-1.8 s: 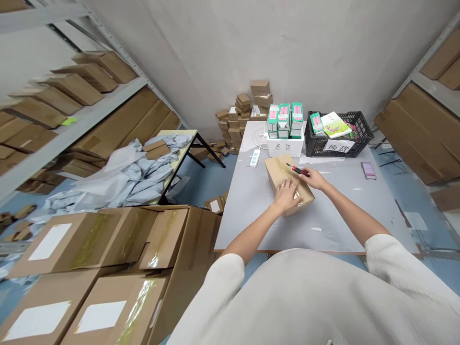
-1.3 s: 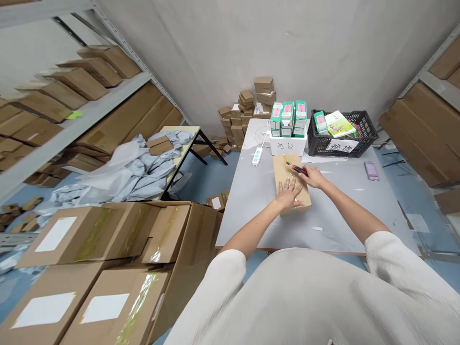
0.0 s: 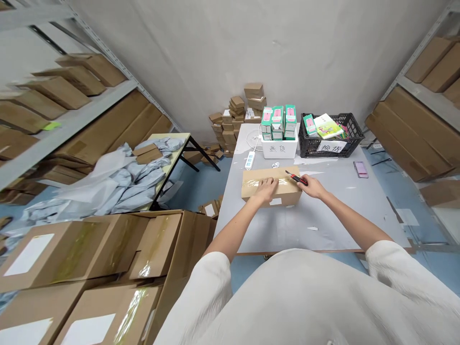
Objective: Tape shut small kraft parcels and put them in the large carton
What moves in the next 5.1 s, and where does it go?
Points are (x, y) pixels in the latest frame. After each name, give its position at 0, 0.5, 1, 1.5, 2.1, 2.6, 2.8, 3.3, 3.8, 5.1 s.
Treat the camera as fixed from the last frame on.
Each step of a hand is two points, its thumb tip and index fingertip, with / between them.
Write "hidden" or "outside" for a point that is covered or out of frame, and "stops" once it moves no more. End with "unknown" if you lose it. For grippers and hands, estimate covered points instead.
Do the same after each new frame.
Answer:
red and black utility knife: (297, 178) (310, 177) (312, 179) (309, 182) (316, 194) (320, 191) (315, 187) (313, 192) (312, 192) (322, 181)
left hand: (217, 200)/(224, 185) (236, 194)/(236, 183) (235, 198)/(236, 185) (233, 201)/(236, 187) (233, 201)/(236, 188) (231, 186)/(234, 176) stops
right hand: (242, 184)/(244, 183) (253, 176)/(254, 181) (256, 183)/(257, 185) (255, 185)/(255, 185) (255, 196)/(257, 197) (258, 189)/(261, 191) (257, 184)/(258, 188) (255, 192)/(251, 188) (254, 192)/(250, 187) (266, 182)/(264, 176)

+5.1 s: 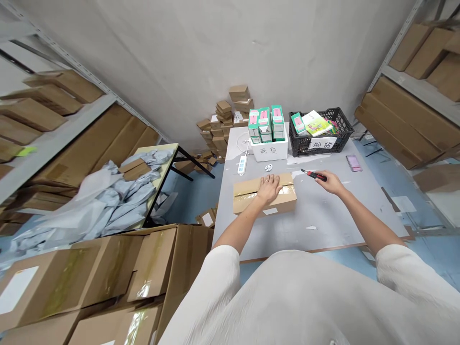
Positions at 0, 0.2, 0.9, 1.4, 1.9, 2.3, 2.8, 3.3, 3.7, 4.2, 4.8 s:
brown cardboard box: (264, 194) (265, 193) (258, 194) (253, 193) (259, 191) (265, 187) (267, 187) (268, 185) (268, 182) (267, 183) (268, 188)
red and black utility knife: (315, 175) (312, 176) (315, 187) (305, 190) (308, 192) stops
left hand: (226, 187)/(224, 178) (226, 188)/(224, 178) (225, 201)/(224, 190) (223, 202)/(222, 191) (221, 200)/(224, 189) (202, 202)/(205, 195) (202, 204)/(204, 197) (203, 206)/(203, 196) (203, 207)/(203, 198) (200, 204)/(200, 197) (204, 228)/(202, 230)
right hand: (260, 181)/(258, 175) (258, 183)/(255, 178) (264, 197)/(266, 195) (259, 202)/(262, 199) (240, 184)/(237, 180) (228, 187)/(226, 180) (228, 182)/(229, 176) (228, 170)/(236, 167) (229, 167)/(239, 164) (231, 172)/(231, 171) (228, 183)/(230, 175)

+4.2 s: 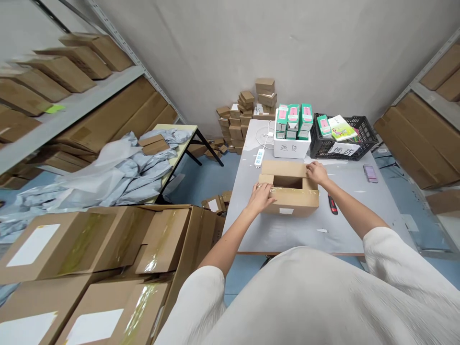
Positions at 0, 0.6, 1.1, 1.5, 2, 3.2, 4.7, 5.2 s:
brown cardboard box: (288, 188) (289, 193) (291, 200) (290, 202) (287, 196) (292, 200) (291, 207) (288, 201)
left hand: (218, 198)/(219, 191) (222, 222)/(219, 223) (223, 231)/(224, 212) (218, 230)/(214, 203) (215, 219)/(201, 190) (211, 217)/(215, 186) (210, 231)/(214, 194) (211, 229)/(215, 194)
right hand: (250, 172)/(249, 171) (246, 182)/(248, 174) (246, 191)/(251, 173) (248, 192)/(252, 174) (248, 189)/(251, 174) (270, 187)/(265, 173) (235, 213)/(240, 213) (238, 214)/(238, 208)

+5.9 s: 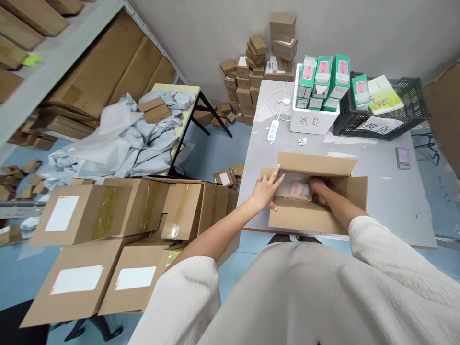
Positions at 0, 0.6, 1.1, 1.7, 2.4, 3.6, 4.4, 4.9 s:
brown cardboard box: (313, 194) (320, 197) (325, 198) (331, 193) (331, 185) (338, 154) stops
small pink illustrated pack: (300, 190) (325, 196) (336, 188) (357, 178) (360, 170) (350, 166) (335, 198) (326, 198)
left hand: (224, 214)/(229, 176) (225, 210)/(229, 174) (223, 205)/(228, 171) (221, 192)/(220, 168) (231, 190)/(237, 188) (248, 167)/(249, 167) (252, 184)/(248, 183) (249, 180)/(242, 177)
right hand: (255, 198)/(254, 190) (257, 189)/(259, 185) (275, 182)/(275, 177) (296, 166)/(290, 167) (298, 161)/(292, 161) (288, 163)/(281, 161) (260, 195)/(258, 194) (260, 188)/(259, 184)

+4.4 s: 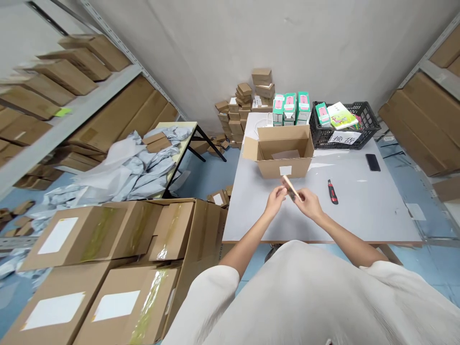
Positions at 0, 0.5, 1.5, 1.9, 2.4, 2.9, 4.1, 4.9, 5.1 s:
small pink illustrated pack: (291, 188) (287, 190) (289, 189) (291, 190) (292, 191) (291, 191) (332, 182) (345, 136) (339, 129)
left hand: (230, 189)/(228, 189) (227, 185)/(223, 185) (228, 184)/(228, 186) (227, 184)/(225, 183) (231, 188)/(228, 187) (230, 190)/(229, 189) (258, 191)/(258, 183) (286, 155)/(283, 148) (283, 145)/(281, 140)
right hand: (238, 198)/(237, 198) (239, 192)/(239, 189) (239, 190)/(240, 187) (242, 188)/(244, 183) (242, 190)/(244, 189) (243, 192)/(245, 191) (276, 186)/(278, 186) (297, 144)/(293, 145) (291, 138)/(289, 139)

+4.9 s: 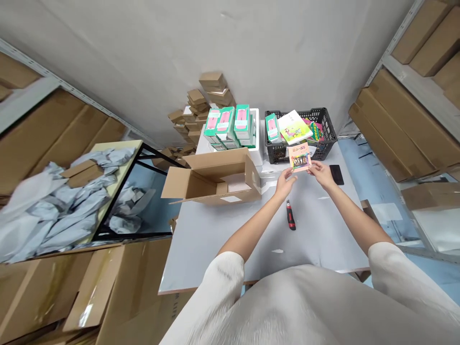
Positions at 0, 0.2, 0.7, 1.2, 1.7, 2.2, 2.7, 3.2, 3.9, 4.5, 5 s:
brown cardboard box: (218, 178) (218, 178) (218, 178) (218, 178) (218, 178) (218, 178) (222, 173) (192, 175) (156, 165) (170, 199) (170, 199)
small pink illustrated pack: (300, 157) (296, 146) (284, 134) (284, 132) (286, 131) (284, 125) stops
left hand: (240, 179)/(238, 170) (239, 165)/(237, 159) (235, 157)/(236, 151) (237, 166)/(239, 156) (235, 164)/(236, 152) (219, 173)/(221, 158) (181, 198)/(183, 189) (133, 213)/(144, 208) (97, 225)/(87, 205) (110, 224)/(104, 204) (141, 230)/(138, 211)
right hand: (250, 167)/(251, 165) (247, 156)/(248, 155) (243, 153)/(243, 147) (244, 161)/(238, 155) (245, 161)/(238, 156) (231, 172)/(223, 162) (198, 196)/(197, 174) (164, 209)/(164, 189) (123, 212)/(122, 192) (137, 209)/(134, 198) (162, 214)/(158, 207)

